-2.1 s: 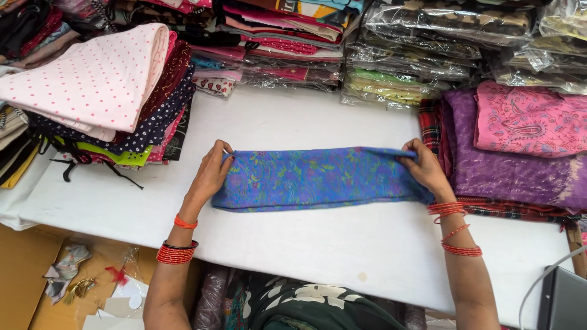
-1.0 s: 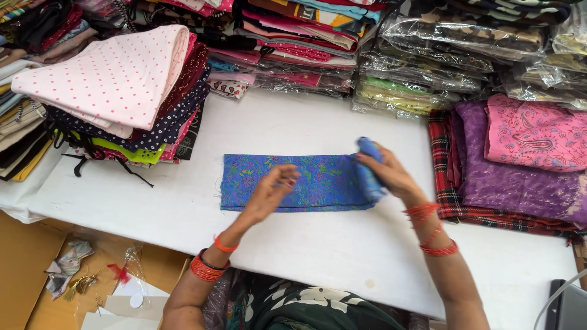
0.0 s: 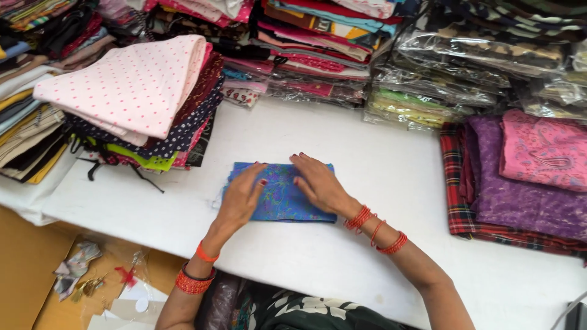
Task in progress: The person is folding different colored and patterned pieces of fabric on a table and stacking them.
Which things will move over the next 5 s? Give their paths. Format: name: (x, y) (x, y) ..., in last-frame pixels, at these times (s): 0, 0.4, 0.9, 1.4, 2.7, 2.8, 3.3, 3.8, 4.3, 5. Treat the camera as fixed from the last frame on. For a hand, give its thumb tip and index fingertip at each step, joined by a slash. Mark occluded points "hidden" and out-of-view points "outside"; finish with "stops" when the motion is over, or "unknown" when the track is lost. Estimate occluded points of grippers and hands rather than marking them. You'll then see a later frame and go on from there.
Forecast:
blue patterned fabric: (280, 192) (285, 190) (287, 189) (286, 191) (297, 183) (315, 176) (568, 169) outside outside outside
left hand: (258, 179)/(260, 163) (264, 176)/(263, 154) (287, 193)/(289, 168) (283, 190)/(285, 166) (263, 164)/(262, 149) (275, 158)/(276, 145) (500, 135)/(497, 130) (533, 153)/(564, 138) (550, 164)/(546, 134) (537, 150)/(540, 125)
right hand: (297, 178)/(294, 160) (309, 194)/(314, 165) (382, 162)/(394, 132) (562, 162)/outside (340, 167)/(347, 163) (358, 161)/(364, 157) outside outside (568, 145)/(583, 132) (582, 144)/outside

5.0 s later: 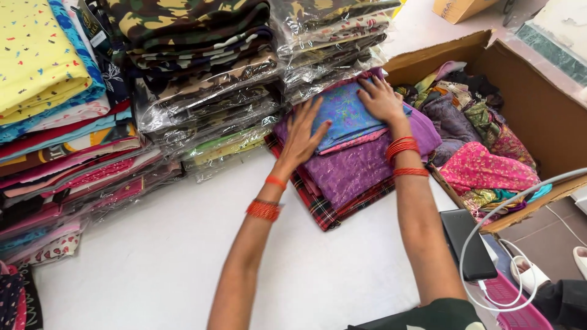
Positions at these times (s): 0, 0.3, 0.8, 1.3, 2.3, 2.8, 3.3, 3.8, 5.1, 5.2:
magenta fabric with gold print and border: (486, 171) (486, 171) (491, 180) (446, 205) outside outside outside (168, 326) (197, 286) (188, 298)
left hand: (330, 126)/(321, 102) (260, 204)/(250, 180) (240, 231)/(237, 217) (244, 225)/(241, 212) (131, 265)/(130, 260) (128, 285)/(110, 272) outside (16, 279)/outside outside outside
right hand: (363, 90)/(365, 76) (447, 100)/(449, 101) (467, 154)/(467, 153) unknown

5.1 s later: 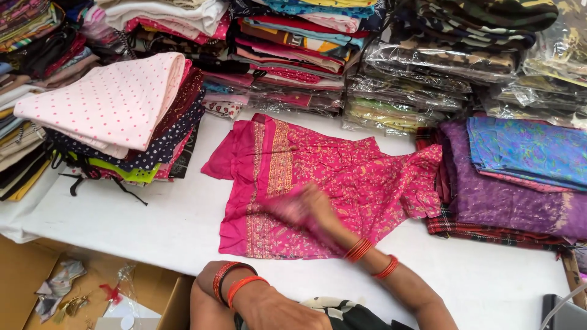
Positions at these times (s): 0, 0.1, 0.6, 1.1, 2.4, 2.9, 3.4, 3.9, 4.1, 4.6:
magenta fabric with gold print and border: (326, 188) (326, 188) (333, 175) (329, 195) (324, 181) (323, 197) (327, 197) (334, 204) stops
left hand: outside outside outside (250, 242)/(231, 227) (84, 108)/(71, 116) (357, 169)/(354, 154) (362, 173)/(384, 153) (373, 172)/(373, 163) (371, 164)/(374, 156) (374, 177)/(374, 161)
right hand: (299, 201)/(291, 201) (335, 171)/(323, 173) (442, 118)/(446, 106) (412, 116)/(412, 106) (585, 188)/outside (384, 152)/(382, 146) (392, 153)/(391, 144) (383, 159)/(390, 144) (382, 160)/(385, 153) (380, 159)/(382, 153)

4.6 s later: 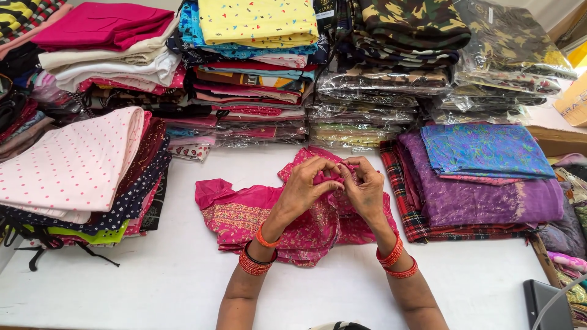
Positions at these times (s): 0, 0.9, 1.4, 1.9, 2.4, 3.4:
magenta fabric with gold print and border: (307, 218) (309, 218) (309, 218) (308, 215) (300, 210) (279, 153)
left hand: (339, 185)/(336, 170) (337, 178)/(341, 174) (335, 170)/(335, 157) (329, 166)/(329, 156) (314, 147)/(312, 144) outside
right hand: (343, 167)/(344, 161) (345, 167)/(340, 168) (350, 165)/(337, 163) (338, 175)/(335, 156) (330, 180)/(344, 144) (324, 192)/(323, 174)

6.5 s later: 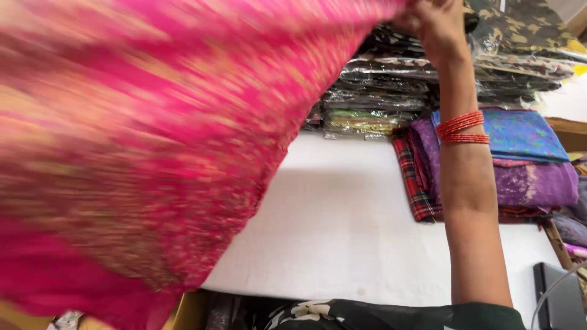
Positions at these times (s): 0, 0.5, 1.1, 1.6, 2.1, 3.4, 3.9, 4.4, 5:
magenta fabric with gold print and border: (174, 128) (317, 222) (314, 219) (317, 223) (304, 211) (308, 219) (313, 213) (314, 212) (302, 199)
left hand: (52, 183)/(60, 183) (411, 293)/(414, 286) (374, 284)/(393, 276) (221, 172)/(222, 164) (196, 132)/(197, 126) (294, 175)/(291, 162) (248, 157)/(241, 143) (253, 155)/(251, 137) (224, 243)/(217, 216)
right hand: outside (419, 96)/(410, 91) (400, 108)/(410, 112) (416, 112)/(419, 108) (401, 117)/(401, 111) (330, 167)/(332, 164) (364, 150)/(370, 140) (366, 146)/(367, 138) (362, 218)/(368, 193)

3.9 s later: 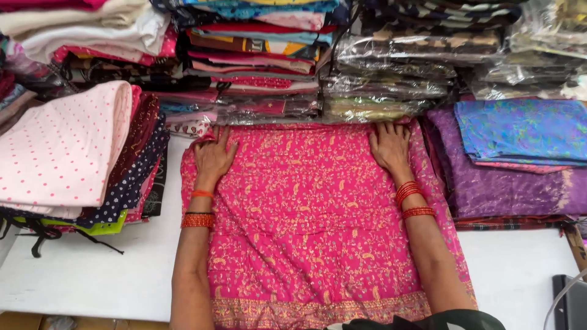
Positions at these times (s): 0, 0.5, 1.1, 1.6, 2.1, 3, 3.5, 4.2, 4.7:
magenta fabric with gold print and border: (316, 220) (317, 218) (307, 221) (311, 233) (311, 233) (311, 233) (308, 232) (312, 228) (308, 236)
left hand: (237, 145)/(226, 128) (242, 144)/(238, 122) (217, 253)/(206, 222) (209, 251)/(198, 226) (198, 302)/(187, 269) (205, 272)/(188, 245) (216, 130)/(213, 118) (191, 137)/(193, 131) (172, 129)/(167, 125)
right hand: (370, 136)/(376, 122) (372, 131)/(373, 121) (369, 219)/(375, 189) (370, 240)/(378, 212) (450, 287)/(473, 259) (444, 278)/(456, 251) (397, 134)/(389, 118) (410, 127)/(404, 119) (426, 119)/(435, 113)

